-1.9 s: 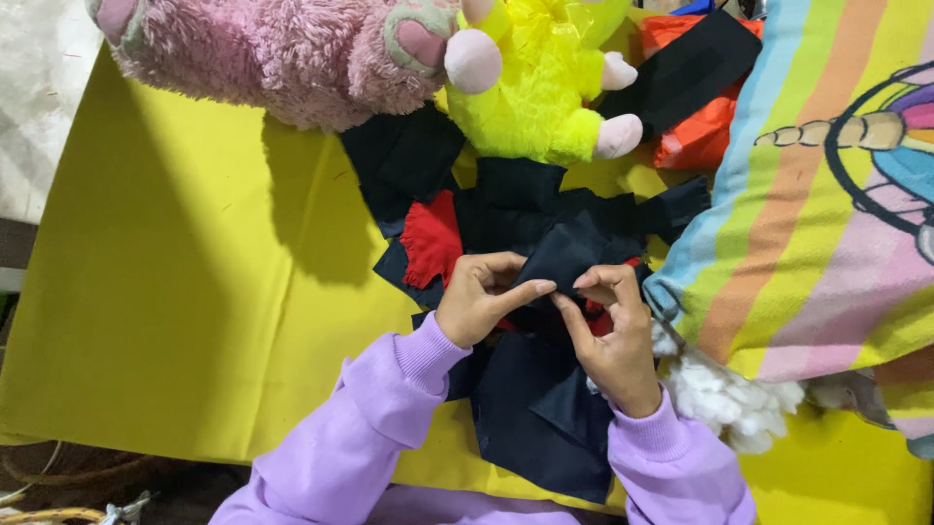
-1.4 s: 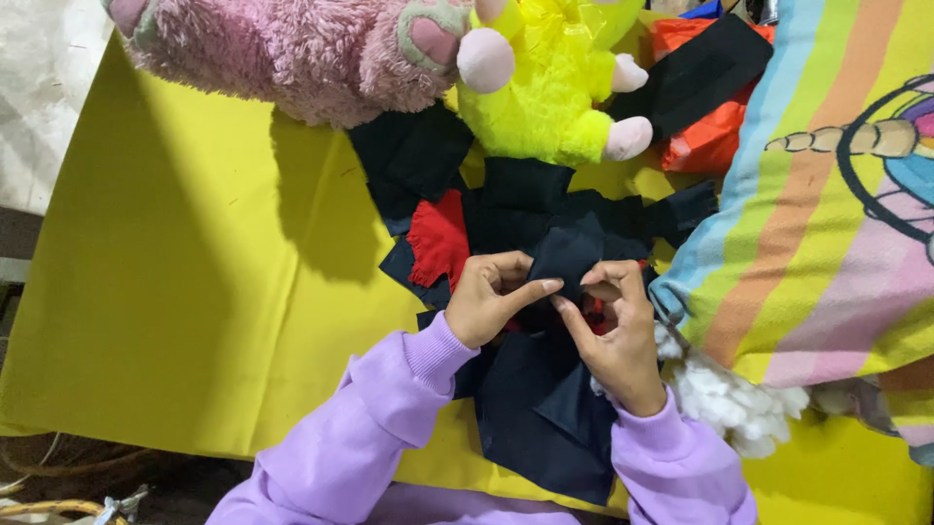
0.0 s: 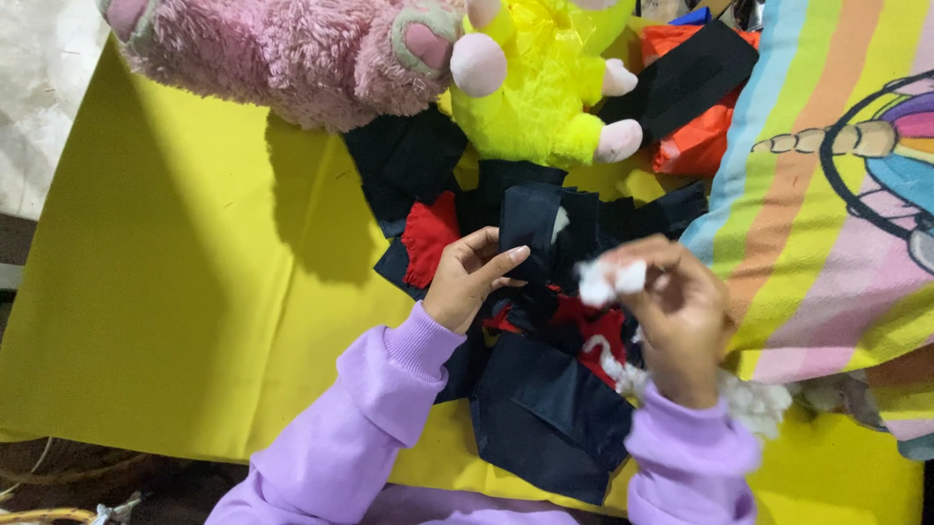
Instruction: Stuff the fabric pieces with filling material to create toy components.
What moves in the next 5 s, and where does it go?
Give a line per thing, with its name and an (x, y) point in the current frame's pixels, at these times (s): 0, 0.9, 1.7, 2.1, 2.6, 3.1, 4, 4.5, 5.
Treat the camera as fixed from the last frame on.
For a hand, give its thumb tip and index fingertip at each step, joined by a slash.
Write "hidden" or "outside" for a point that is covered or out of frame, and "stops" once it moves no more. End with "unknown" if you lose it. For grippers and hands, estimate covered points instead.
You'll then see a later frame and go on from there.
folded dark navy fabric piece: (528, 233) (546, 248) (534, 252) (537, 248) (531, 244) (538, 253) (539, 260) (547, 263) (523, 266)
tuft of white stuffing: (609, 280) (587, 271) (570, 273) (572, 265) (548, 271) (574, 276) hidden hidden hidden
left hand: (529, 251)/(526, 241) (544, 271)/(544, 253) (534, 264)/(533, 257) (537, 264)/(538, 256) (538, 257)/(538, 240) (541, 265)/(544, 246) (549, 275)/(537, 264) (547, 285)/(542, 283) (556, 277)/(559, 274)
right hand: (613, 273)/(621, 272) (577, 276)/(587, 271) (580, 269)/(585, 268) (595, 264)/(582, 243) (552, 277)/(552, 271) (582, 269)/(577, 265) (562, 284)/(569, 277) (578, 274)/(581, 260) (523, 311)/(565, 261)

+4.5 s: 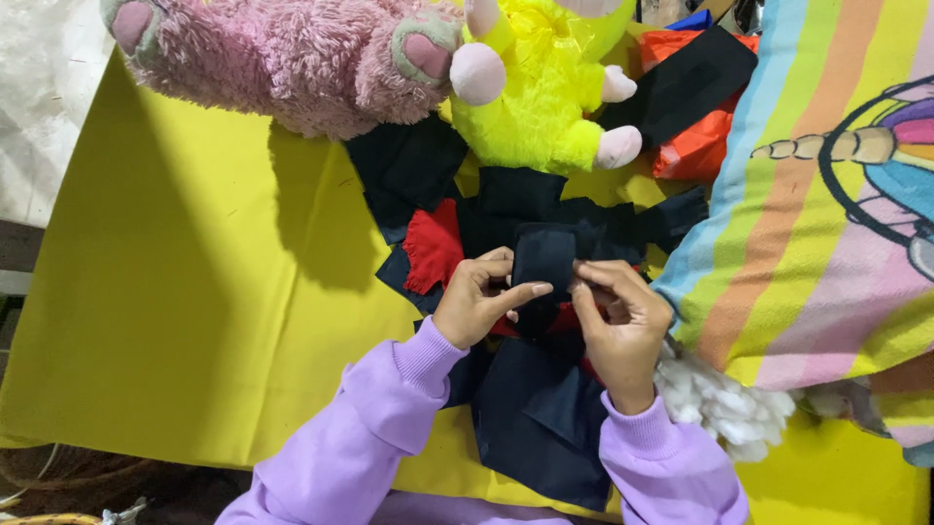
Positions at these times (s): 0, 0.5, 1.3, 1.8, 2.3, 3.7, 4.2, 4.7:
folded dark navy fabric piece: (543, 268) (519, 272) (518, 267) (519, 265) (522, 274) (538, 297) (524, 278) (515, 279)
left hand: (543, 290)/(539, 289) (552, 283)/(555, 279) (537, 271)/(531, 278) (523, 253)/(536, 248) (536, 272)/(534, 262) (551, 316)/(547, 303) (546, 293)/(537, 263) (545, 291)/(536, 277)
right hand: (574, 279)/(577, 266) (519, 317)/(561, 267) (547, 290)/(576, 283) (554, 283)/(549, 258) (562, 286)/(573, 262) (553, 288)/(590, 262) (535, 304)/(565, 272) (534, 296)/(553, 273)

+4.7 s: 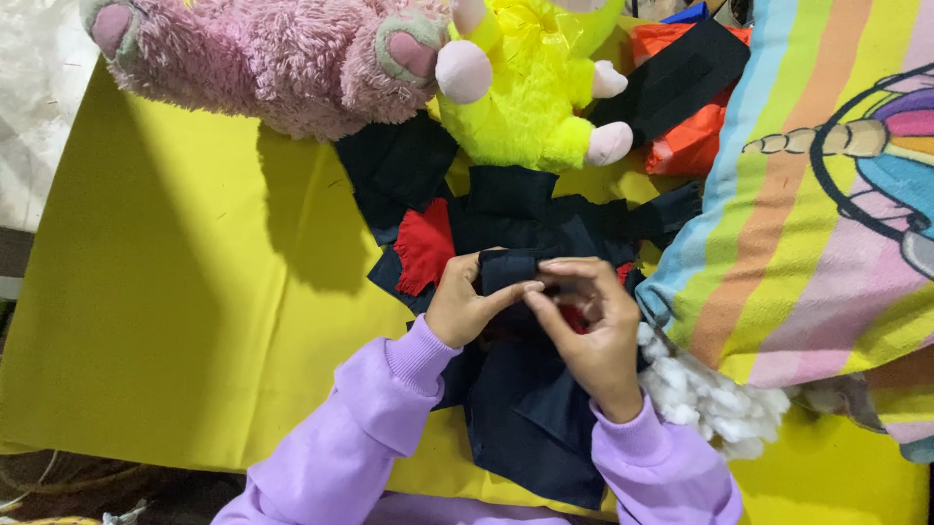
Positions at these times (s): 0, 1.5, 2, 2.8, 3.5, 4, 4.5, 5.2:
folded dark navy fabric piece: (511, 276) (532, 268) (538, 272) (539, 271) (520, 247) (534, 257) (527, 258) (512, 243)
tuft of white stuffing: hidden hidden hidden hidden (597, 370) (568, 266) (556, 273) (534, 266)
left hand: (542, 288)/(532, 273) (543, 277)/(549, 246) (541, 286)/(540, 272) (540, 277)/(545, 262) (521, 262)/(522, 240) (535, 271)/(538, 239) (527, 267)/(531, 239) (516, 252)/(522, 223)
right hand: (530, 293)/(549, 269) (551, 285)/(571, 254) (564, 291)/(571, 271) (552, 291)/(556, 266) (598, 374)/(603, 371) (575, 259)/(572, 248) (548, 285)/(564, 266) (531, 288)/(533, 267)

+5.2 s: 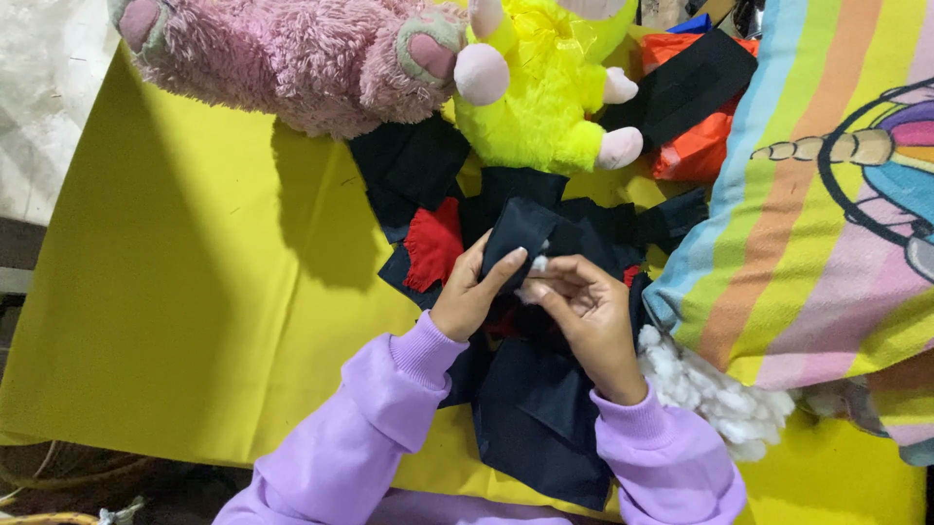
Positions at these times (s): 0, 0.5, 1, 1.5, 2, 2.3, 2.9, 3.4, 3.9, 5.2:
folded dark navy fabric piece: (517, 244) (528, 247) (527, 254) (531, 262) (519, 256) (520, 258) (522, 266) (520, 268) (504, 261) (519, 270)
left hand: (520, 252)/(527, 225) (521, 249)/(532, 230) (521, 256)/(533, 237) (540, 276)/(526, 250) (523, 258)/(531, 225) (516, 254)/(526, 233) (522, 265)/(532, 239) (515, 267)/(510, 229) (502, 250)/(484, 221) (523, 283)/(515, 216)
right hand: (536, 288)/(537, 268) (544, 277)/(560, 261) (538, 289)/(540, 275) (558, 275)/(549, 269) (545, 279)/(551, 246) (535, 294)/(546, 251) (546, 292)/(564, 233) (552, 285)/(543, 260) (625, 333)/(617, 315) (547, 279)/(550, 282)

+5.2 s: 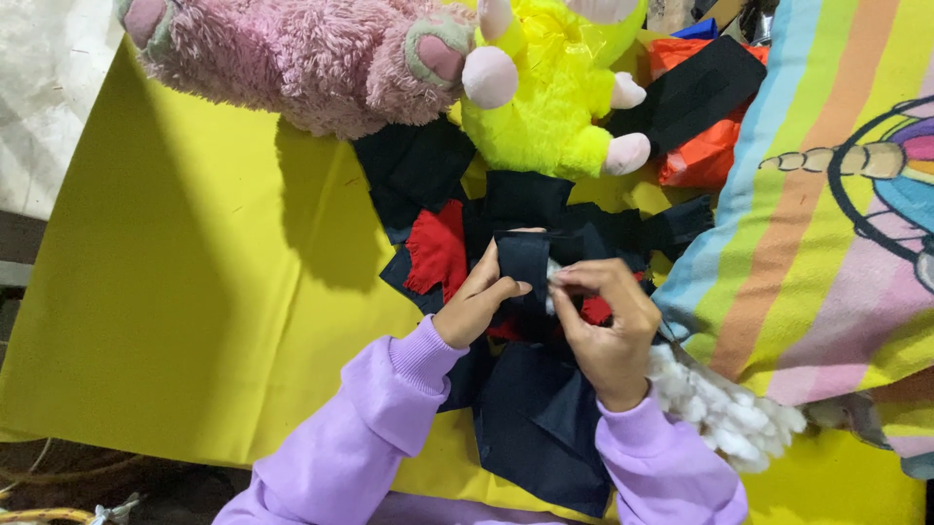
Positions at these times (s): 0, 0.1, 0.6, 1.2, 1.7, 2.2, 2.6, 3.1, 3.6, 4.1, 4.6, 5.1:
left hand: (526, 282)/(519, 215) (523, 281)/(514, 214) (520, 268)/(508, 217) (521, 258)/(520, 214) (530, 266)/(522, 230) (528, 264)/(525, 226) (521, 253)/(526, 223) (522, 256)/(517, 241) (530, 265)/(525, 243) (520, 272)/(531, 251) (523, 249)/(531, 242) (513, 248)/(526, 241)
right hand: (552, 278)/(554, 281) (549, 279)/(548, 282) (552, 287)/(553, 268) (550, 285)/(558, 267) (541, 308)/(548, 242) (562, 279)/(560, 254) (541, 301)/(544, 254) (541, 291)/(556, 249) (575, 278)/(579, 262) (542, 310)/(567, 238) (554, 285)/(552, 255) (529, 308)/(540, 264)

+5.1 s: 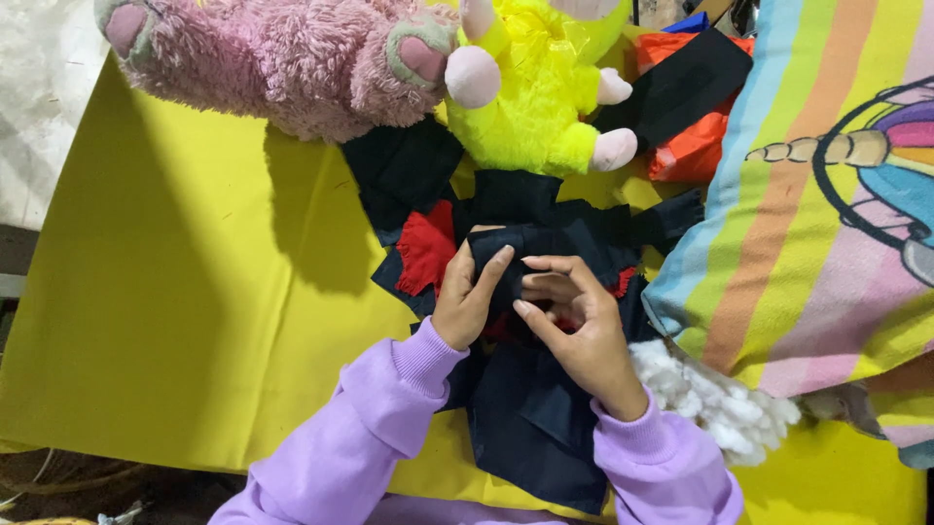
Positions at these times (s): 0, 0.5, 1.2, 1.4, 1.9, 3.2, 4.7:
folded dark navy fabric piece: (499, 262) (521, 266) (503, 264) (503, 260) (507, 272) (553, 268) (548, 254)
left hand: (502, 246)/(516, 238) (523, 271)/(520, 238) (511, 259)/(511, 236) (491, 240)/(504, 220) (513, 244)/(520, 248) (519, 253)/(515, 229) (522, 255)/(516, 247)
right hand: (520, 305)/(531, 261) (527, 288)/(548, 258) (502, 309)/(502, 278) (521, 295)/(542, 254) (507, 305)/(523, 263) (549, 272)/(542, 263) (592, 253)/(578, 265)

